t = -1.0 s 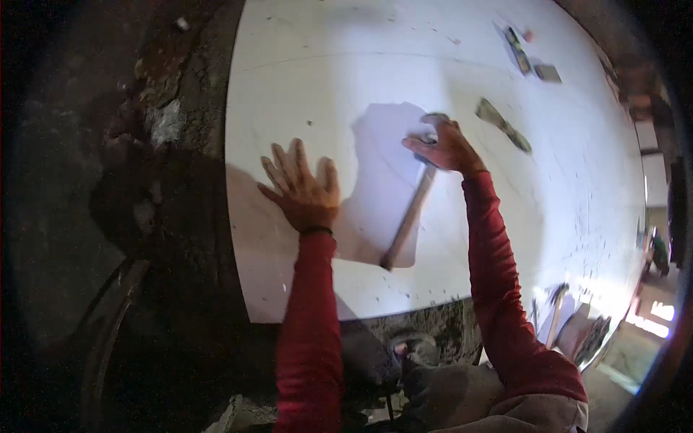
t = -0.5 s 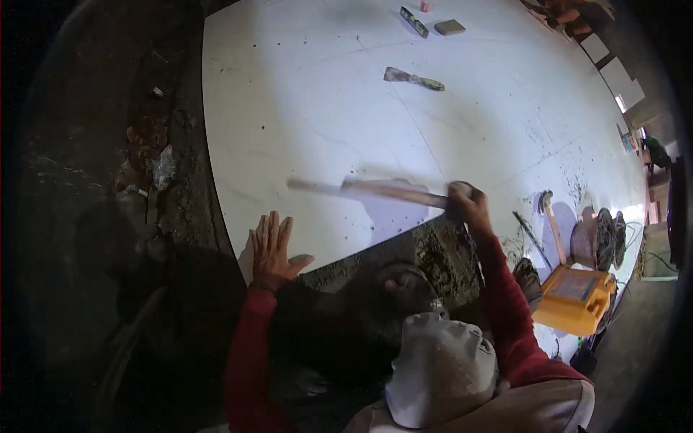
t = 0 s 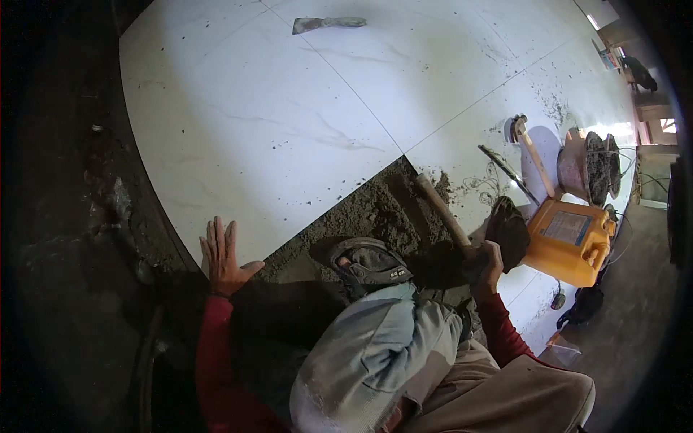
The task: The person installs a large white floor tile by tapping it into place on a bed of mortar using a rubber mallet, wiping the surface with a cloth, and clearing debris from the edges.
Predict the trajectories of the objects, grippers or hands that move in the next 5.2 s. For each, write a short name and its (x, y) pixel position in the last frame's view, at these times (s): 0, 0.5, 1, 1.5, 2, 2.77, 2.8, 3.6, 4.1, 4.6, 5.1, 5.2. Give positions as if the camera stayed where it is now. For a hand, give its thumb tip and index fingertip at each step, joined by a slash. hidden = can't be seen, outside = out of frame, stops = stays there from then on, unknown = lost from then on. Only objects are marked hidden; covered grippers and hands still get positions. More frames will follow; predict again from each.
rubber mallet with wooden handle: (455, 231) (429, 223) (425, 224) (424, 219) (314, 178) (283, 310) (287, 306) (287, 295) (298, 297) (306, 257) (465, 119) (465, 119)
right hand: (489, 242)/(483, 244) (447, 242)/(452, 241) (451, 239)/(454, 241) (458, 231)/(455, 234) (408, 135)/(375, 126) (301, 354)/(310, 329) (310, 352)/(318, 330) (311, 336)/(314, 324) (319, 332)/(320, 321) (293, 271)/(300, 260) (438, 107)/(447, 93) (405, 129)/(422, 104)

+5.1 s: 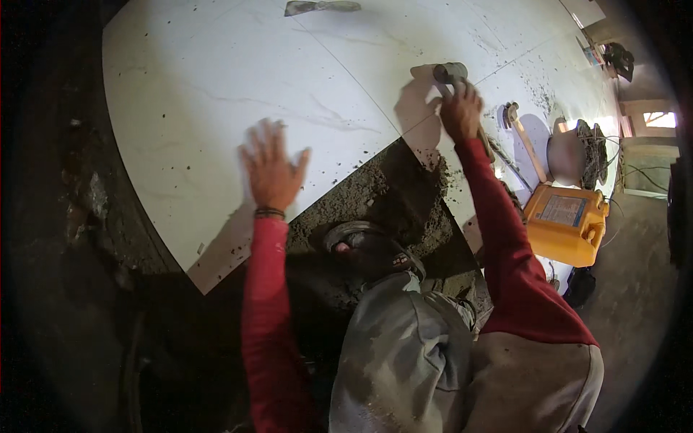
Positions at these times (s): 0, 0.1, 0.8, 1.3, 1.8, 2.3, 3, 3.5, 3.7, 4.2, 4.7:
left hand: (306, 152)/(280, 123) (338, 159)/(323, 126) (273, 208)/(250, 181) (285, 207)/(260, 179) (291, 253)/(287, 239) (147, 287)/(149, 280) (207, 247)/(201, 245) (193, 244)/(189, 240) (204, 219)/(194, 214) (223, 158)/(217, 147) (141, 190)/(149, 197)
right hand: (440, 96)/(449, 83) (406, 118)/(424, 92) (385, 168)/(407, 131) (391, 160)/(407, 127) (253, 235)/(240, 202) (267, 163)/(280, 121) (222, 141)/(232, 104) (254, 178)/(248, 149) (329, 83)/(345, 58) (336, 123)/(347, 91) (301, 198)/(289, 168)

